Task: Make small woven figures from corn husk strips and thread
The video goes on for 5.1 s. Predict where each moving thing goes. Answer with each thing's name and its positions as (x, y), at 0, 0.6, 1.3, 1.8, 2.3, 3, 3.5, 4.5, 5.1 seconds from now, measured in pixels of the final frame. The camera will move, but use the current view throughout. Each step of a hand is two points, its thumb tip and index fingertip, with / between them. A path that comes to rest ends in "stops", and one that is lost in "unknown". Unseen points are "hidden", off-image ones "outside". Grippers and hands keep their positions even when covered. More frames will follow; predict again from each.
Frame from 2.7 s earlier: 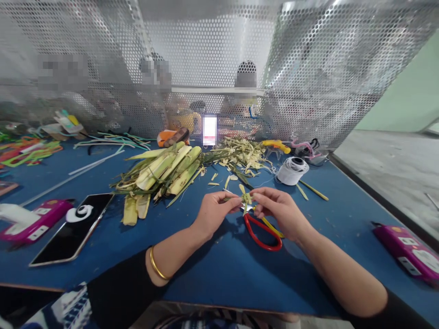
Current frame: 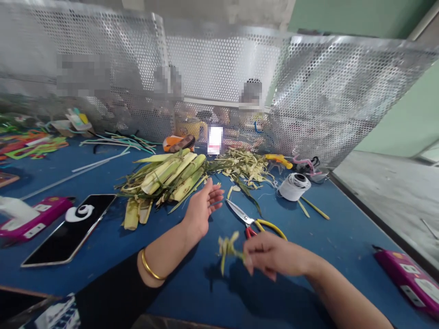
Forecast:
scissors with red and yellow handles: (252, 224) (257, 231) (246, 246) (245, 193) (241, 193) (236, 192) (235, 193) (246, 221) (246, 221)
broad tapered pale corn husk: hidden hidden hidden hidden hidden hidden (186, 163) (223, 192) (229, 193)
left hand: (216, 181)/(222, 188) (223, 191)/(224, 193) (181, 162)/(183, 161) (164, 153)/(165, 153) (146, 149)/(158, 151) (175, 175)/(179, 177) (171, 168)/(176, 167) (235, 200)/(232, 199) (227, 197)/(227, 196)
right hand: (243, 261)/(252, 273) (264, 231)/(264, 226) (254, 246)/(237, 234) (245, 197)/(240, 194) unknown

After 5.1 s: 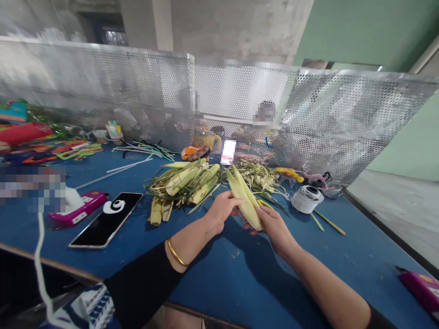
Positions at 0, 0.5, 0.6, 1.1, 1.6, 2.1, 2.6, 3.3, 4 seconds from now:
scissors with red and yellow handles: (264, 204) (264, 204) (264, 204) (264, 204) (264, 204) (264, 204) (255, 212) (265, 209) (273, 212)
broad tapered pale corn husk: (244, 197) (244, 195) (245, 197) (247, 200) (259, 217) (250, 214) (243, 200) (235, 189) (230, 186)
left hand: (243, 201)/(243, 200) (244, 193)/(242, 193) (246, 196)/(244, 194) (252, 202)/(248, 204) (259, 206)/(255, 212) (253, 210)/(250, 216) (247, 200)/(243, 198) (239, 189)/(238, 190) (236, 186)/(234, 186)
right hand: (250, 206)/(248, 213) (256, 200)/(249, 206) (258, 201)/(246, 204) (258, 203)/(261, 208) (258, 205)/(258, 207) (259, 204)/(259, 210) (256, 219)/(256, 211) (266, 215)/(263, 205) (265, 216)/(256, 207)

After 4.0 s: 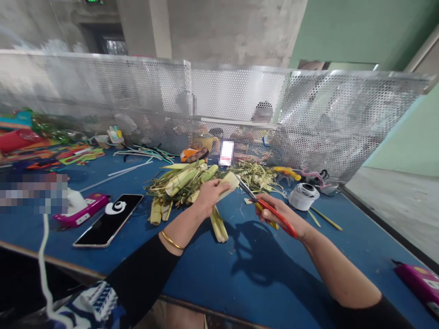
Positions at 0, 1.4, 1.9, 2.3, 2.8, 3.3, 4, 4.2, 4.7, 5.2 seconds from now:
scissors with red and yellow handles: (266, 208) (265, 218) (257, 203) (257, 203) (257, 203) (265, 218) (266, 207) (268, 206) (273, 202) (266, 229)
broad tapered pale corn husk: (227, 186) (239, 199) (237, 199) (228, 193) (225, 188) (215, 178) (207, 173) (212, 176) (217, 181) (241, 215)
left hand: (233, 185)/(231, 185) (243, 192)/(241, 191) (240, 191)/(235, 190) unknown
right hand: (260, 212)/(252, 204) (264, 216)/(265, 213) (242, 215)/(247, 222) (243, 221)/(248, 229) (254, 205)/(256, 212) (268, 226)/(264, 215) (264, 192)/(249, 205) (263, 190)/(250, 203) (262, 191)/(258, 202) (255, 213)/(260, 219)

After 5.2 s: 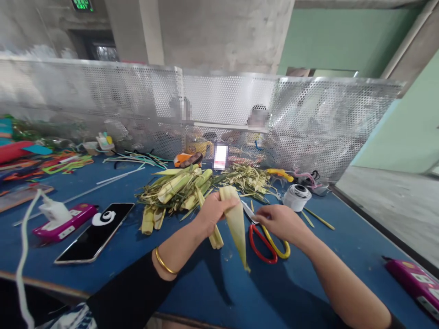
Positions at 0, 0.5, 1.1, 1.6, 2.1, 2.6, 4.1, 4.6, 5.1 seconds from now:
broad tapered pale corn husk: (235, 220) (247, 241) (243, 248) (243, 244) (242, 250) (241, 251) (234, 221) (235, 227) (240, 248)
bunch of thin corn husk strips: hidden hidden hidden hidden hidden hidden (306, 238) (279, 237) (266, 237)
left hand: (241, 200)/(236, 199) (255, 216)/(255, 219) (249, 210)/(240, 216) (248, 211)/(243, 214) (246, 212)/(245, 216) (244, 212)/(245, 217) (231, 196)/(225, 207) (232, 195)/(228, 206) (249, 204)/(247, 221)
right hand: (249, 217)/(255, 223) (243, 211)/(253, 216) (240, 216)/(251, 219) (244, 214)/(246, 210) (244, 212)/(246, 215) (247, 213)/(249, 218) (316, 240)/(313, 239) unknown

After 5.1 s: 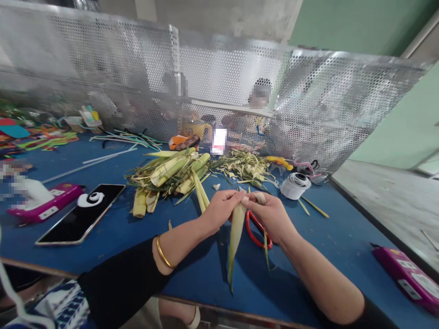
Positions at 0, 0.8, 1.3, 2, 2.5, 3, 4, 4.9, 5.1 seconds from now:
broad tapered pale corn husk: (236, 234) (246, 235) (248, 237) (246, 235) (232, 205) (238, 216) (252, 236) (254, 238) (254, 239)
left hand: (248, 191)/(245, 207) (244, 199)/(245, 207) (243, 200)/(243, 208) (242, 196)/(241, 202) (224, 184)/(224, 190) (234, 186)/(232, 192) (247, 200)/(246, 203) (247, 201)/(247, 205) (245, 202)/(248, 206)

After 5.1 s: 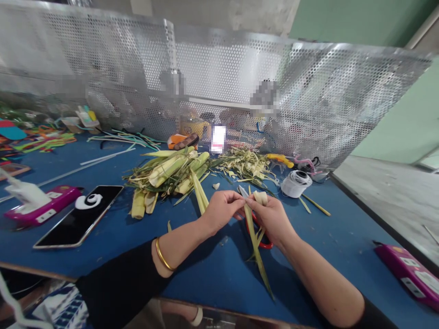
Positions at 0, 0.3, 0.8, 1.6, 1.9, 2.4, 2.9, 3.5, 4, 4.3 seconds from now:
broad tapered pale corn husk: (254, 239) (255, 240) (249, 239) (232, 200) (222, 192) (245, 197) (234, 206) (239, 200) (231, 192) (222, 208)
bunch of thin corn husk strips: (261, 218) (260, 218) (259, 217) hidden hidden (259, 184) (253, 190) (249, 191) (246, 178) (257, 173)
left hand: (245, 202)/(247, 206) (245, 201)/(247, 205) (243, 197)/(243, 201) (224, 178)/(223, 182) (219, 170)/(216, 174) (251, 160)/(241, 164) (251, 167)/(244, 169) (243, 161)/(242, 167) (232, 159)/(231, 170) (239, 163)/(238, 175)

